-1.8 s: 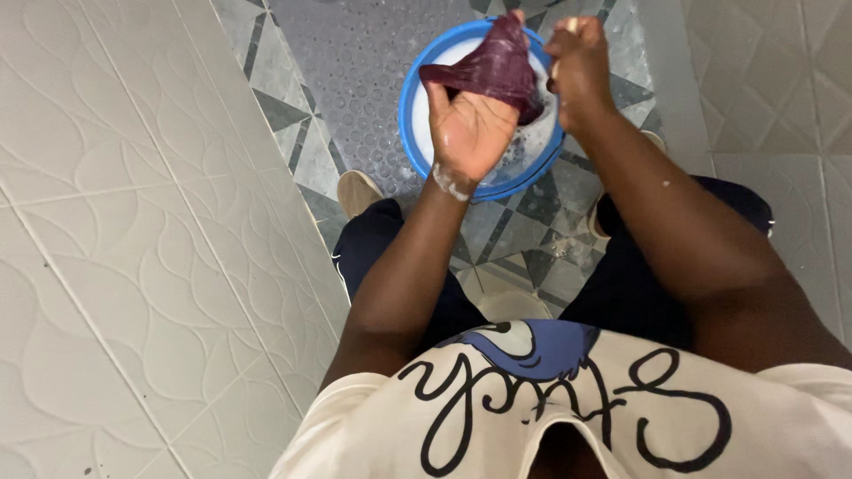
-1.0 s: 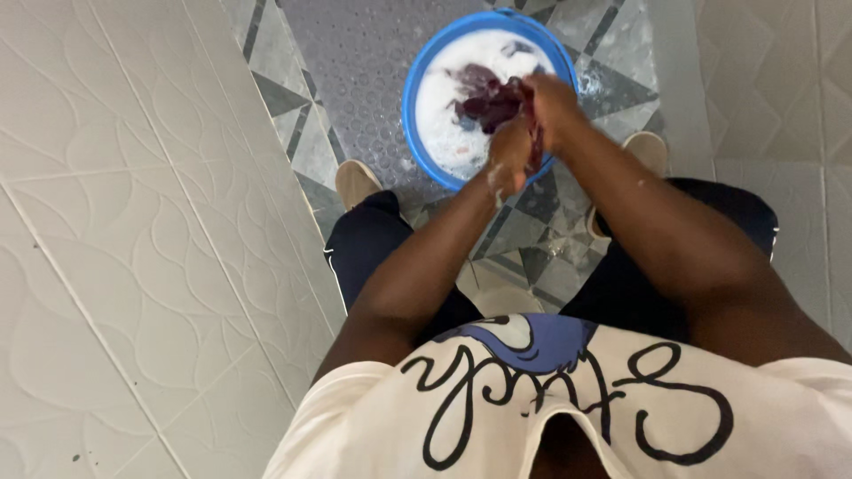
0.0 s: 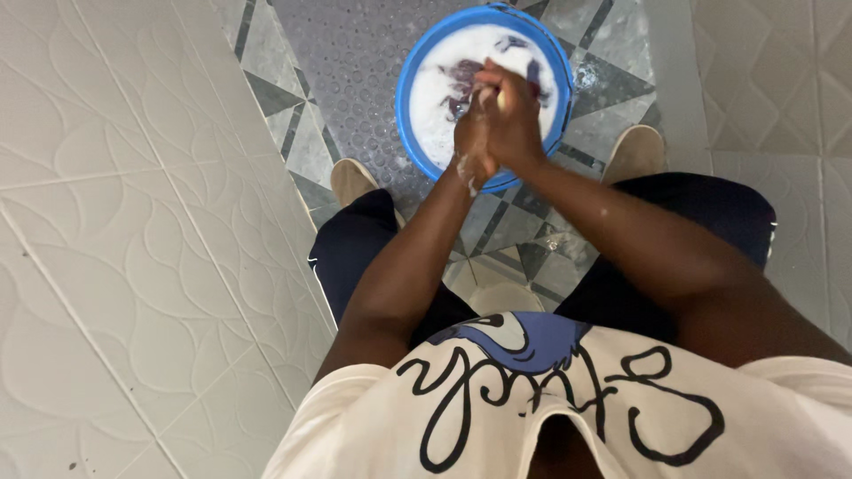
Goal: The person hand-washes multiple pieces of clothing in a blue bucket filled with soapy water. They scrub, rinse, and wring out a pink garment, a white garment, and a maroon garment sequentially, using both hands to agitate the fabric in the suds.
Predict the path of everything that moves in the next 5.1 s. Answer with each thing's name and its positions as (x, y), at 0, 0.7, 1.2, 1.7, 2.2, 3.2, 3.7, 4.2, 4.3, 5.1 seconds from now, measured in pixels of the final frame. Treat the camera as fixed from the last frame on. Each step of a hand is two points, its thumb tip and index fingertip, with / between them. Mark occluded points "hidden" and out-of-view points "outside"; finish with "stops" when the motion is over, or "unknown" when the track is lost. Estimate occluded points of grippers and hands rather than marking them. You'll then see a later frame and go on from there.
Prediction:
maroon garment: (530, 93) (496, 99) (493, 91) (485, 88) (477, 84) (522, 133) (500, 102) (450, 53) (453, 59) (465, 58)
pale yellow soap bar: hidden (547, 52) (480, 138) (507, 96) (503, 89) (535, 50) (537, 66) (556, 53) (541, 59) (494, 80)
left hand: (483, 92)/(506, 98) (457, 75)/(480, 83) (474, 80)/(493, 85) (494, 94)/(505, 96) (469, 84)/(483, 81) (509, 89)/(523, 95) (499, 88)/(495, 82) (445, 57)/(429, 64) (442, 55)/(427, 60) (455, 54)/(448, 42)
right hand: (491, 89)/(491, 73) (514, 52)/(515, 55) (470, 126)/(476, 112) (493, 89)/(494, 86) (483, 86)/(487, 74) (514, 50)/(512, 44) (529, 75)/(521, 65) (547, 61)/(546, 48) (531, 67)/(533, 61) (514, 54)/(502, 53)

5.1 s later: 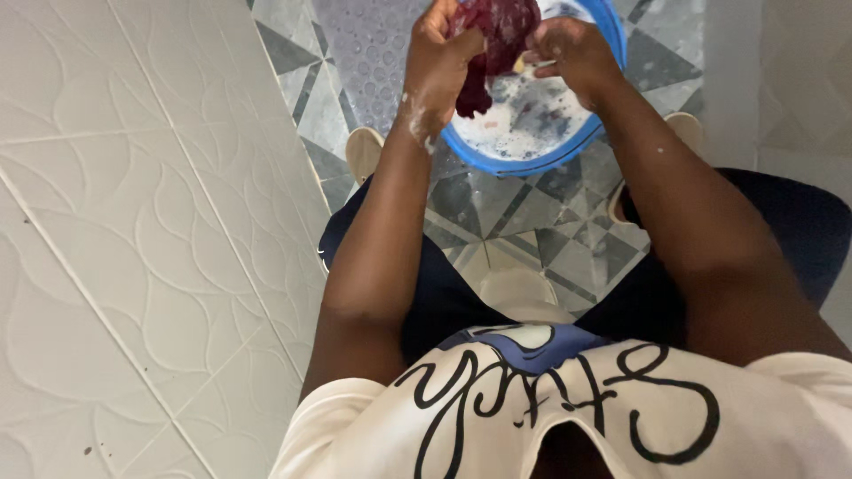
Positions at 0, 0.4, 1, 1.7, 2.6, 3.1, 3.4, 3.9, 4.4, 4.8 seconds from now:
maroon garment: (494, 40) (577, 71) (602, 86) (569, 89) (514, 116) (532, 110) (542, 106) (558, 100) (530, 93) (531, 92)
pale yellow soap bar: (523, 63) hidden hidden hidden (518, 79) stops
left hand: (484, 39)/(478, 24) (542, 63)/(536, 32) (532, 65)/(528, 75) (516, 60)/(529, 51) (459, 69)/(501, 71) (520, 62)/(534, 64) (536, 75)/(543, 62) (533, 70)/(551, 51) (468, 48)/(452, 36) (456, 43)/(478, 32)
right hand: (549, 35)/(535, 32) (627, 51)/(600, 41) (654, 54)/(632, 16) (616, 78)/(594, 80) (521, 134)/(525, 150) (542, 68)/(537, 89) (509, 101)/(512, 110) (577, 44)/(577, 54) (577, 119)/(546, 90) (510, 152)/(532, 169)

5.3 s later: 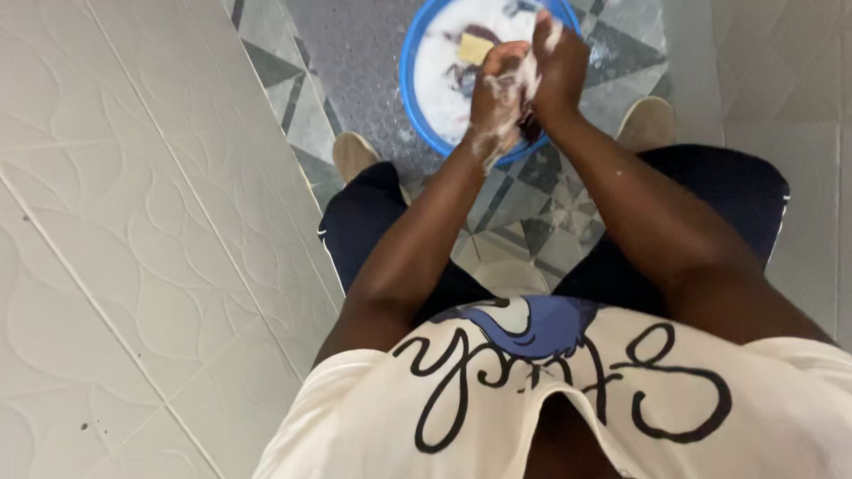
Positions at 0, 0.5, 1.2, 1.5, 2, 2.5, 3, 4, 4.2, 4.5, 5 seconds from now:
maroon garment: (528, 122) (509, 117) (476, 106) (477, 93) (515, 102) (521, 89) (528, 74) (512, 74) (513, 75) (508, 70) (500, 71)
left hand: (501, 77)/(506, 61) (508, 53)/(514, 42) (425, 36)/(421, 15) (452, 59)/(457, 59) (510, 77)/(517, 72) (509, 76)/(527, 61) (492, 69)/(521, 74) (481, 54)/(495, 42) (479, 47)/(505, 28) (465, 44)/(488, 24) (474, 48)/(486, 28)
right hand: (505, 53)/(508, 71) (509, 56)/(518, 65) (492, 107)/(505, 80) (499, 123)/(495, 113) (498, 73)/(498, 78) (515, 54)/(518, 55) outside/(565, 14) (480, 91)/(493, 78) (526, 39)/(536, 40) (522, 51)/(494, 58) (493, 111)/(500, 98)

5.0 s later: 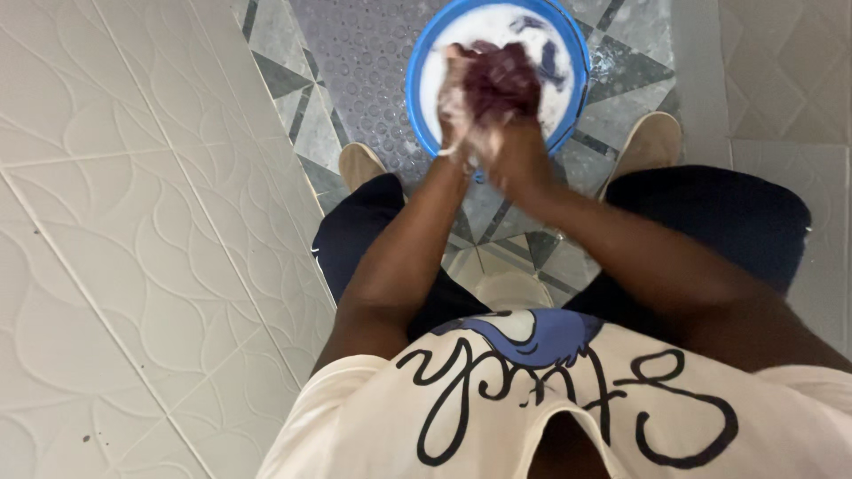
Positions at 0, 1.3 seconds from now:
left hand: (474, 61)/(486, 42) (479, 44)/(471, 10)
right hand: (493, 123)/(499, 110) (538, 66)/(525, 65)

